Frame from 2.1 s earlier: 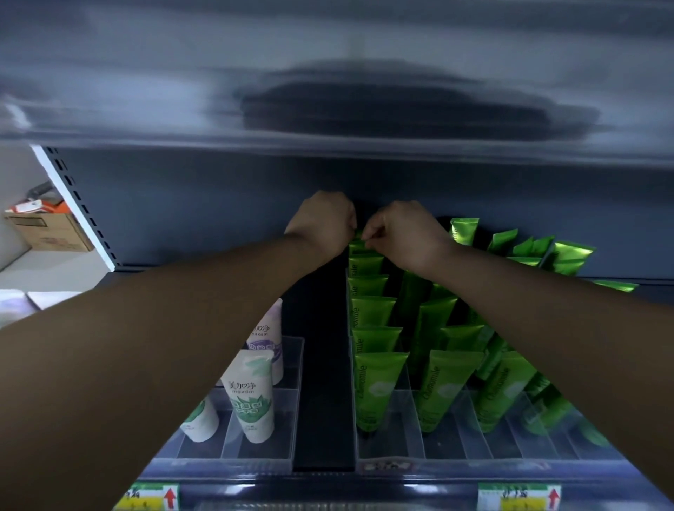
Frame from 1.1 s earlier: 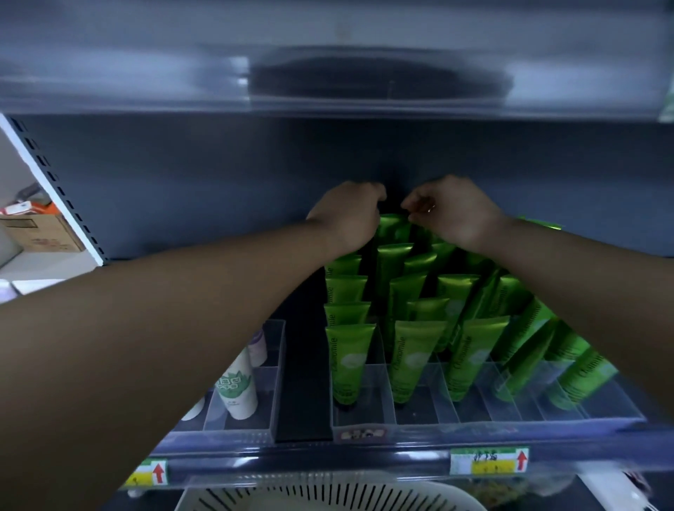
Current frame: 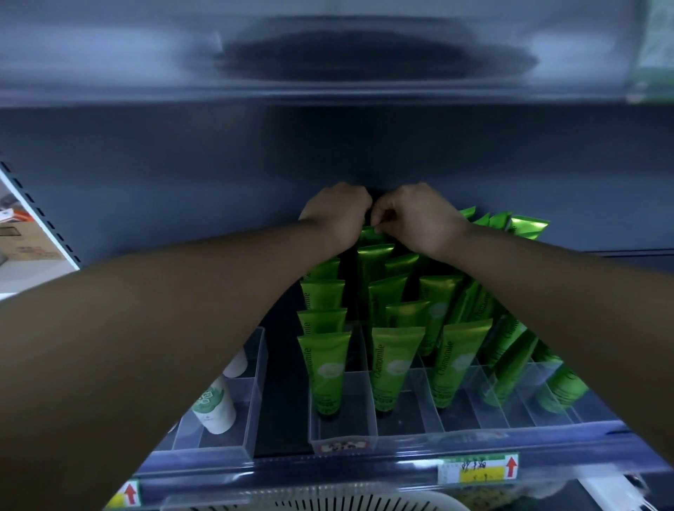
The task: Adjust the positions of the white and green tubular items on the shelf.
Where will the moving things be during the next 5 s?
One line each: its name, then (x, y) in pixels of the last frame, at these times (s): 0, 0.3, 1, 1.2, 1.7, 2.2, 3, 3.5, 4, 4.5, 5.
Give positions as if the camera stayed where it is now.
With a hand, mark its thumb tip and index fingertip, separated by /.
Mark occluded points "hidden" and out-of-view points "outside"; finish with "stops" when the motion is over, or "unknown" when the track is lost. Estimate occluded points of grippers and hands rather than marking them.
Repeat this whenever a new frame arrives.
green tube: (406, 315) (406, 315) (406, 315) (406, 315) (406, 315) (406, 315) (406, 315) (406, 315) (402, 313) (393, 313) (386, 314)
left hand: (353, 210)/(364, 214) (349, 210)/(360, 217) (350, 208)/(356, 215) (352, 203)/(367, 194) (375, 234)/(375, 232) (377, 244)/(380, 241) (363, 243)/(360, 247) (366, 219)/(375, 210) (385, 285)/(387, 268) (372, 272)/(388, 260) (367, 270)/(379, 276)
right hand: (381, 225)/(371, 226) (376, 225)/(370, 225) (377, 226)/(370, 214) (392, 216)/(382, 207) (404, 256)/(393, 248) (395, 256)/(384, 252) (375, 261)/(367, 256) (406, 239)/(401, 230) (411, 311)/(395, 298) (399, 308)/(389, 300) (389, 310)/(379, 302)

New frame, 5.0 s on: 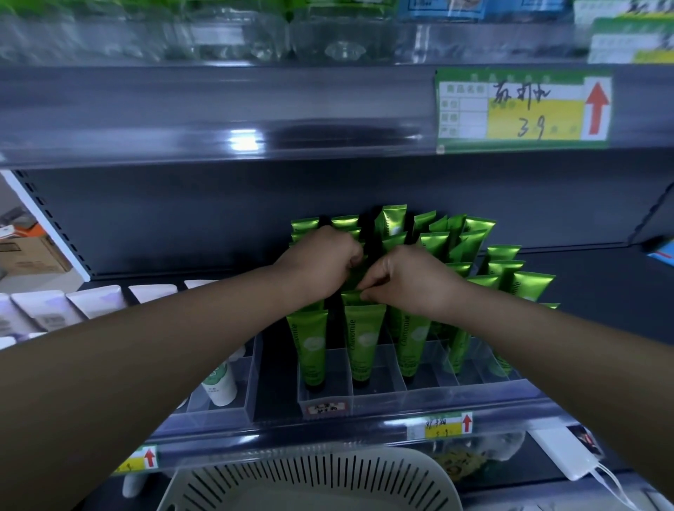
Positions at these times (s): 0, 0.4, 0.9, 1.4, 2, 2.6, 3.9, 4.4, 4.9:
left hand: (342, 264)/(353, 269) (348, 266)/(356, 259) (396, 246)/(400, 236) (396, 266)/(398, 263) (399, 255)/(394, 256) (395, 260)/(392, 261) (382, 235)/(382, 237) (385, 229)/(385, 236) (385, 236)/(386, 240)
right hand: (361, 295)/(353, 289) (368, 285)/(361, 275) (443, 251)/(432, 243) (435, 260)/(417, 260) (412, 273)/(401, 271) (408, 281)/(398, 275) (410, 248)/(398, 248) (391, 251)/(382, 247) (401, 241)/(399, 240)

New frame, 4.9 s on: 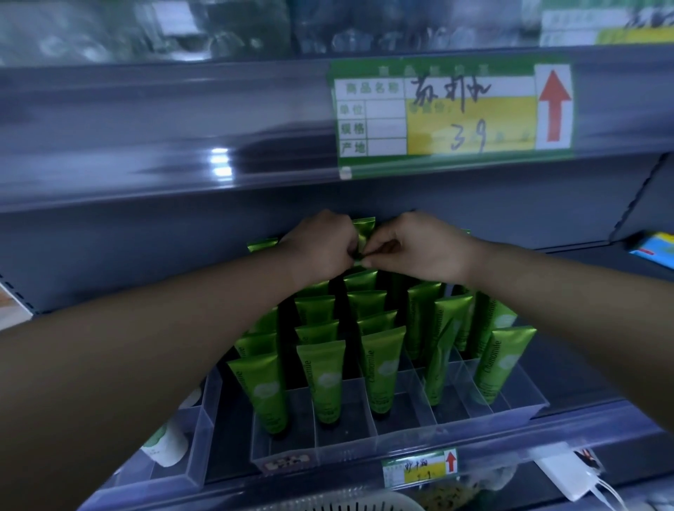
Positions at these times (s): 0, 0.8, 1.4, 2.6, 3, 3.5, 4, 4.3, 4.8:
green tube: (364, 227) (358, 234) (351, 234) hidden hidden hidden hidden hidden hidden
left hand: (349, 255)/(350, 259) (348, 235)/(344, 224) (336, 222)/(345, 226) (365, 207)/(369, 201) (382, 227)/(390, 228) (385, 213)/(388, 218) (382, 225)/(385, 230) (374, 221)/(386, 221) (408, 243)/(407, 242)
right hand: (363, 261)/(363, 260) (365, 236)/(357, 221) (361, 236)/(351, 234) (414, 214)/(405, 212) (416, 230)/(400, 227) (404, 234)/(393, 236) (398, 237)/(389, 235) (405, 231)/(395, 225) (435, 252)/(418, 252)

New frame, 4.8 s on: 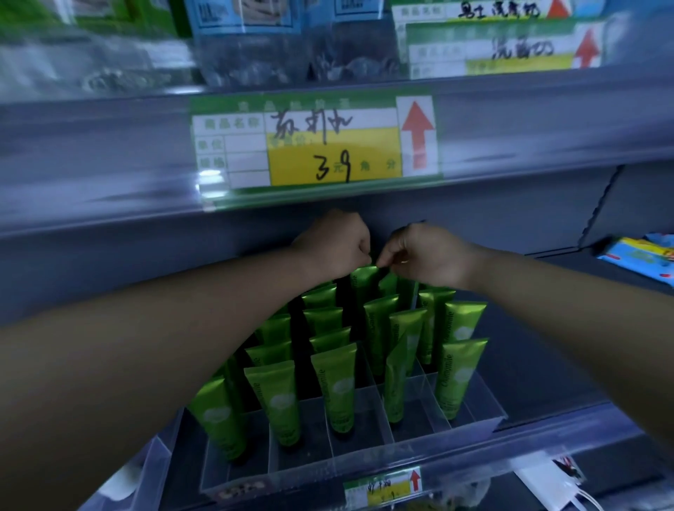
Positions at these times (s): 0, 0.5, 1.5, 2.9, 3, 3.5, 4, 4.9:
green tube: (406, 327) (406, 327) (406, 327) (406, 327) (406, 327) (406, 327) (385, 348) (384, 346)
left hand: (367, 257)/(367, 256) (357, 253)/(365, 260) (353, 247)/(368, 245) (366, 292)/(372, 294) (366, 292)/(373, 296) (368, 291)/(372, 283) (340, 355)/(344, 340) (310, 347)/(335, 347)
right hand: (394, 266)/(378, 266) (377, 278)/(369, 275) (390, 254)/(384, 251) (392, 315)/(382, 311) (393, 317)/(383, 312) (405, 303)/(386, 295) (394, 354)/(373, 339) (389, 340)/(379, 339)

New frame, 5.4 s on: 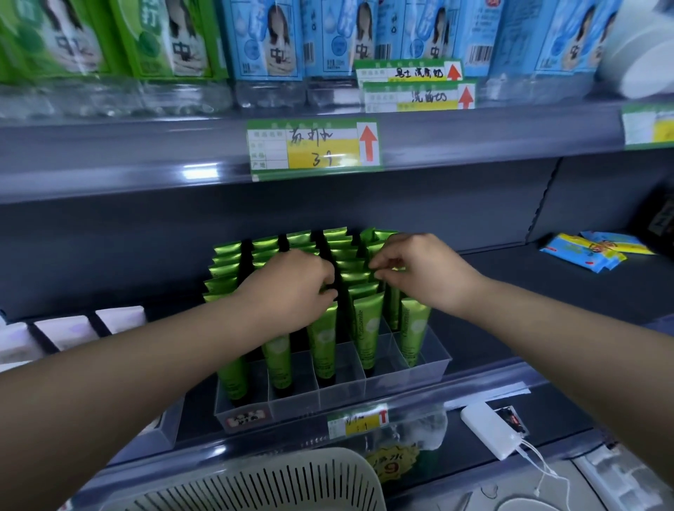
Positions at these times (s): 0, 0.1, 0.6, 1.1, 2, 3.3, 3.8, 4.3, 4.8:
green tube: (387, 238) (387, 238) (387, 238) (383, 239) (371, 239) hidden hidden hidden hidden
green tube: (401, 257) (401, 257) (401, 257) (401, 257) (401, 257) (398, 258) (384, 261) stops
left hand: (337, 288)/(330, 287) (348, 271)/(342, 273) (371, 225)/(376, 218) (359, 226)/(366, 223) (361, 224)/(373, 225) (368, 238)/(381, 238) (367, 235)/(379, 238) (362, 233)/(375, 235) (405, 257)/(407, 255)
right hand: (376, 271)/(369, 266) (391, 258)/(384, 250) (408, 228)/(402, 221) (403, 237)/(390, 239) (383, 235)/(375, 236) (400, 258)/(395, 254) (385, 258)/(382, 254) (396, 253)/(388, 247) (424, 259)/(424, 257)

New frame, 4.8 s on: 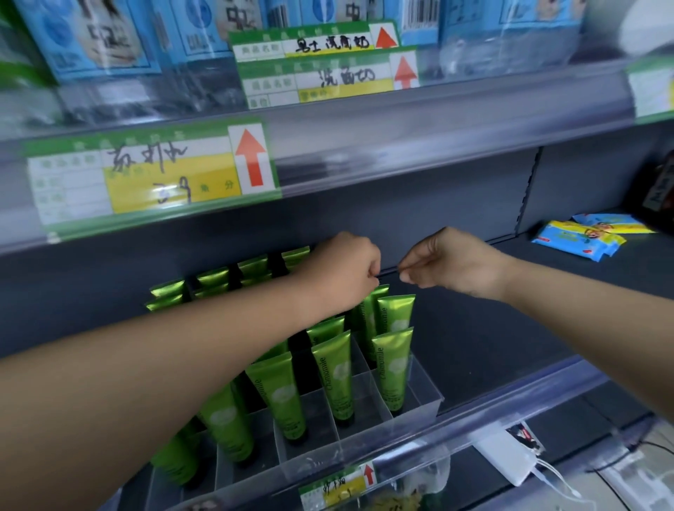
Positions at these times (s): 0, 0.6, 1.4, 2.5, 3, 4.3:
green tube: (396, 314) (390, 317) (376, 326) stops
left hand: (374, 279)/(377, 277) (362, 288)/(371, 281) (359, 287)/(369, 280) (380, 409)/(365, 373) (389, 383)/(375, 362) (385, 385)/(374, 357)
right hand: (397, 280)/(397, 277) (391, 307)/(388, 303) (380, 314)/(374, 308) (409, 374)/(405, 352) (401, 380)/(394, 369) (396, 373)/(389, 360)

